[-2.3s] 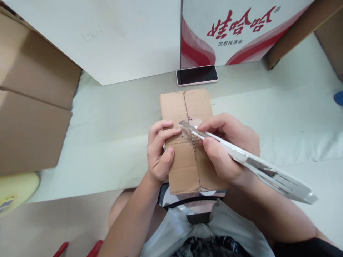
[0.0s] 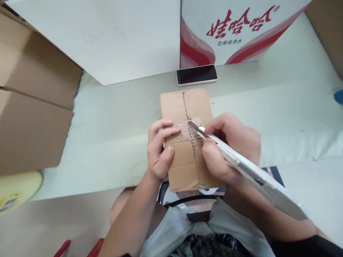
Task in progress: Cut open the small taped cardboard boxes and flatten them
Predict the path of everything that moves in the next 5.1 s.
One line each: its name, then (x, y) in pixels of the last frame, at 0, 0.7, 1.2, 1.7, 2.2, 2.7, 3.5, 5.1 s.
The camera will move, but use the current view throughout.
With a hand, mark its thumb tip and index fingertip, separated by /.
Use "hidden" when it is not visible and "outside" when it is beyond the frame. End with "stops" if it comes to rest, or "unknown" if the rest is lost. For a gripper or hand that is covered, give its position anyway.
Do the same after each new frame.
white utility knife: (245, 168) (251, 170) (263, 171) (265, 171) (266, 171) (266, 170) (262, 172) (261, 168)
right hand: (208, 141)/(211, 143) (207, 147)/(214, 150) (212, 152)/(220, 155) (214, 154)/(222, 156) (215, 155)/(224, 159) (215, 155)/(224, 159) (213, 155)/(224, 160) (212, 153)/(221, 158)

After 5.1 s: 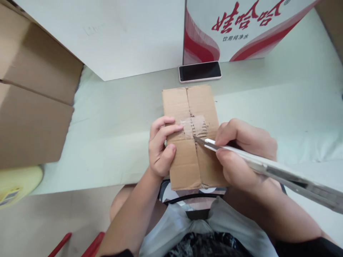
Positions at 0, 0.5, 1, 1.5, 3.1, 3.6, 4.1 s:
small brown cardboard box: (194, 137) (194, 136) (195, 137) (169, 130) (181, 102) (180, 103) (184, 91)
white utility knife: (269, 169) (259, 164) (270, 158) (220, 128) (228, 126) (225, 128) (237, 124)
left hand: (176, 147)/(182, 128) (176, 146)/(184, 128) (176, 147)/(183, 128) (148, 133)/(153, 120) unknown
right hand: (216, 152)/(226, 157) (218, 152)/(225, 157) (233, 145)/(246, 153) (206, 117)/(207, 115) (203, 113)/(208, 110) (200, 115)/(204, 111) (210, 109)/(206, 106)

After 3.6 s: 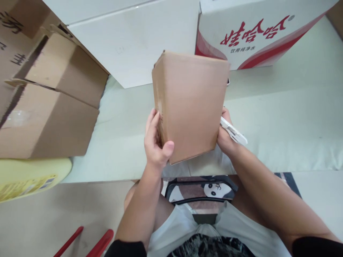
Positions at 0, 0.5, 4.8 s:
small brown cardboard box: (191, 107) (194, 97) (190, 170)
white utility knife: (232, 131) (243, 127) hidden
left hand: (172, 144)/(165, 111) (188, 154)/(155, 119) unknown
right hand: (208, 118)/(212, 115) (217, 113)/(214, 110) (210, 146)/(212, 128)

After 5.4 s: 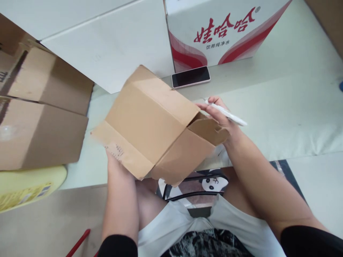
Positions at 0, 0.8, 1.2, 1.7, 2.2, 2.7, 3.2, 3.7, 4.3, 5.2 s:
small brown cardboard box: (158, 127) (169, 115) (181, 111) (185, 104) (186, 100) (182, 100) (176, 107) (177, 109) (179, 111) (179, 113)
white utility knife: (226, 114) (246, 109) (251, 112) (253, 112) (258, 115) (258, 114) (258, 115) (259, 116) (257, 114) (251, 114)
left hand: (108, 132)/(125, 128) (98, 126)/(111, 130) (116, 126)/(119, 128) (116, 126)/(120, 127) (128, 126)/(127, 125) (123, 121)/(123, 122) (124, 121)/(122, 128) (126, 122)/(124, 130) (132, 124)/(128, 130) (133, 121)/(130, 131)
right hand: (205, 103)/(210, 103) (213, 101)/(215, 99) (217, 98)/(220, 96) (220, 96)/(226, 94) (225, 96)/(229, 93) (224, 96)/(221, 94) (224, 97)/(220, 96) (228, 97)/(223, 98) (228, 97)/(223, 99) (225, 97)/(220, 100)

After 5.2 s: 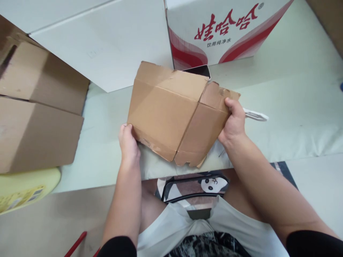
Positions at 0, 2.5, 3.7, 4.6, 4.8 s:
small brown cardboard box: (179, 113) (174, 123) (174, 132) (174, 129) (175, 128)
white utility knife: (254, 115) (247, 113) (209, 117) (218, 115) (216, 116)
right hand: (227, 97)/(221, 100) (219, 98)/(216, 99) (201, 115)/(204, 110) (210, 110)/(218, 105) (209, 112)/(216, 105)

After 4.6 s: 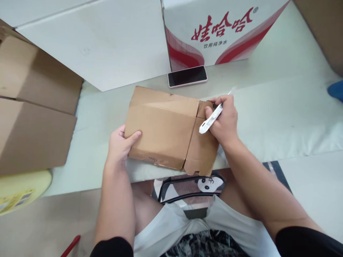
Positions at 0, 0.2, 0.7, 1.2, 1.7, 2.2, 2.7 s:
small brown cardboard box: (170, 130) (172, 129) (171, 128) (151, 110) (165, 115) (166, 114) (167, 115)
white utility knife: (214, 116) (212, 117) (223, 115) (218, 114) stops
left hand: (143, 132)/(136, 128) (143, 129)/(136, 128) (138, 126)/(131, 128) (124, 120)/(117, 124) (131, 121)/(126, 125) (133, 123)/(129, 125) (134, 123)/(130, 125)
right hand: (206, 111)/(214, 106) (206, 113)/(212, 106) (215, 111)/(224, 105) (205, 109)/(214, 105) (205, 112)/(215, 107) stops

